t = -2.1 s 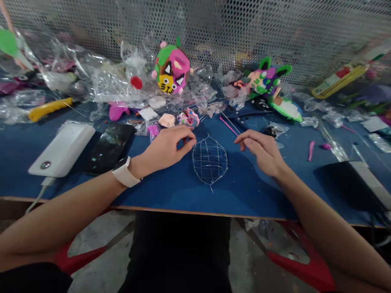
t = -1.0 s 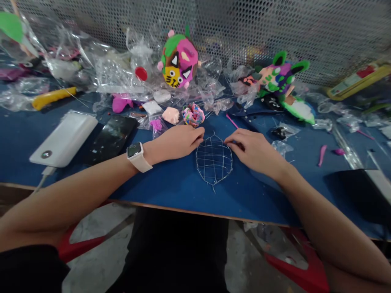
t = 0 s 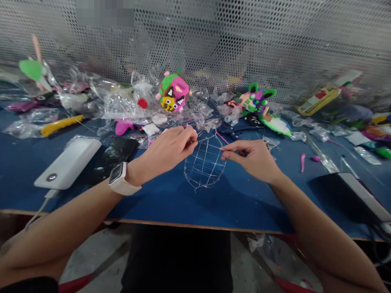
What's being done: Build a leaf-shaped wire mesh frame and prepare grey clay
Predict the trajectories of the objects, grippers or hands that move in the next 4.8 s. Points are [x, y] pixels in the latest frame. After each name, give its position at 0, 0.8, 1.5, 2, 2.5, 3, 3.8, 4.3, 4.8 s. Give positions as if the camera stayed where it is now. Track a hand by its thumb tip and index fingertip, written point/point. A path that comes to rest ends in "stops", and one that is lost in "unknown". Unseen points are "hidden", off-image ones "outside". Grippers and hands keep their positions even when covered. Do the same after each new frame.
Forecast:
leaf-shaped wire mesh frame: [205, 161] [209, 166] [214, 166] [219, 172] [212, 174] [206, 146] [210, 146] [213, 147] [213, 149]
left hand: [194, 143]/[192, 146] [201, 141]/[200, 143] [203, 141]/[205, 145] [207, 145]/[205, 150] [209, 150]/[208, 154] [207, 120]/[206, 124] [214, 122]/[213, 126] stops
right hand: [220, 153]/[220, 155] [224, 148]/[219, 147] [228, 146]/[225, 145] [249, 145]/[224, 149] [219, 158]/[213, 152] [209, 119]/[209, 123] [217, 122]/[216, 129] stops

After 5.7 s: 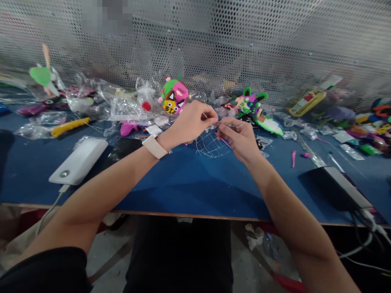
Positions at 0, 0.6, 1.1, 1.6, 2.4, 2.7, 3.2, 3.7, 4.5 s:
left hand: [216, 121]/[217, 124] [214, 121]/[214, 126] [219, 119]/[220, 125] [220, 117]/[221, 122] [224, 115]/[225, 121] [223, 116]/[225, 123] [219, 118]/[226, 124] [220, 119]/[222, 124] [221, 117]/[225, 122]
right hand: [216, 124]/[218, 126] [216, 127]/[222, 118] [223, 124]/[222, 127] [222, 121]/[224, 126] [227, 122]/[225, 126] [226, 124]/[224, 128] stops

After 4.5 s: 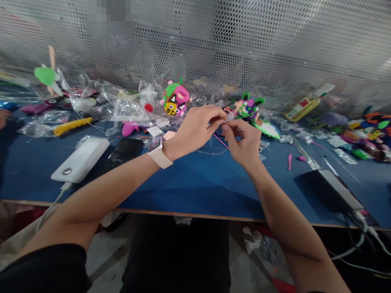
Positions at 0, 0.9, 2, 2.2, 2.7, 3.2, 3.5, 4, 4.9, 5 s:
left hand: [221, 120]/[225, 124] [225, 119]/[231, 123] [220, 119]/[224, 122] [220, 119]/[225, 122] [218, 121]/[223, 126] [219, 122]/[223, 127] [219, 124]/[223, 128] [221, 125]/[222, 129] [217, 128]/[219, 131] [216, 128]/[217, 131]
right hand: [223, 126]/[221, 130] [226, 124]/[227, 133] [224, 126]/[220, 127] [224, 125]/[221, 127] [222, 129]/[217, 127] [224, 127]/[219, 127] [222, 129]/[219, 129] [222, 129]/[218, 131] [218, 133]/[216, 133] [217, 134]/[216, 133]

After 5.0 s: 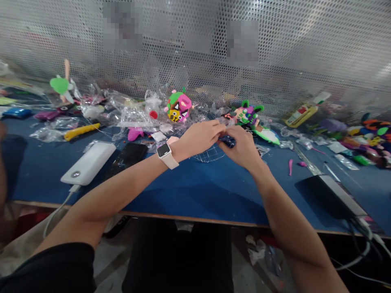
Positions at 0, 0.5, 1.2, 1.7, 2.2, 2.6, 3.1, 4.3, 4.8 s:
right hand: [219, 139]/[217, 139] [221, 138]/[216, 139] [221, 138]/[215, 138] [221, 136]/[218, 139] [221, 132]/[223, 137] [220, 134]/[219, 137] [222, 132]/[221, 135] [217, 136]/[216, 136] [225, 129]/[220, 133]

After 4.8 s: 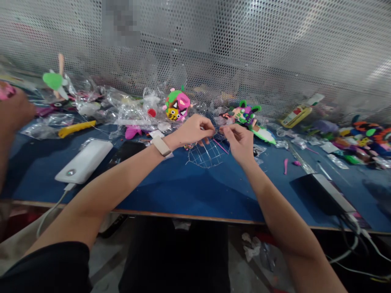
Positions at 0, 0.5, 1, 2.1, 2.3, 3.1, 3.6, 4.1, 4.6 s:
leaf-shaped wire mesh frame: [205, 151] [203, 144] [204, 147] [203, 141] [202, 141] [198, 143] [190, 150] [199, 153] [204, 152]
left hand: [214, 133]/[214, 136] [208, 128]/[209, 132] [204, 132]/[203, 134] [200, 126]/[196, 127] [201, 126]/[196, 127] [194, 122]/[192, 127] [186, 129]/[187, 131] [191, 134]/[193, 136] [205, 143]/[206, 146]
right hand: [223, 128]/[219, 132] [218, 139]/[219, 140] [216, 142]/[213, 142] [218, 137]/[212, 136] [217, 136]/[211, 135] [211, 138]/[205, 136] [204, 142]/[201, 143] [207, 141]/[205, 143] [209, 142]/[210, 139]

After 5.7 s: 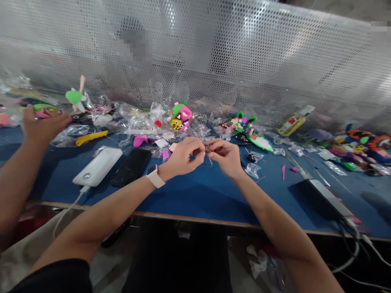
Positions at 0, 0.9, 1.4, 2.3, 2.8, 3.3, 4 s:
leaf-shaped wire mesh frame: [208, 151] [206, 147] [209, 143] [210, 141] stops
left hand: [204, 151]/[200, 156] [206, 152]/[201, 156] [205, 151]/[202, 155] [206, 150]/[205, 150] [205, 149]/[204, 149] [205, 149]/[203, 150] [201, 155]/[203, 156]
right hand: [206, 154]/[209, 151] [204, 160]/[206, 150] [203, 159]/[208, 148] [204, 153]/[205, 149] [204, 152]/[204, 148] [207, 151]/[204, 149] [211, 155]/[222, 128]

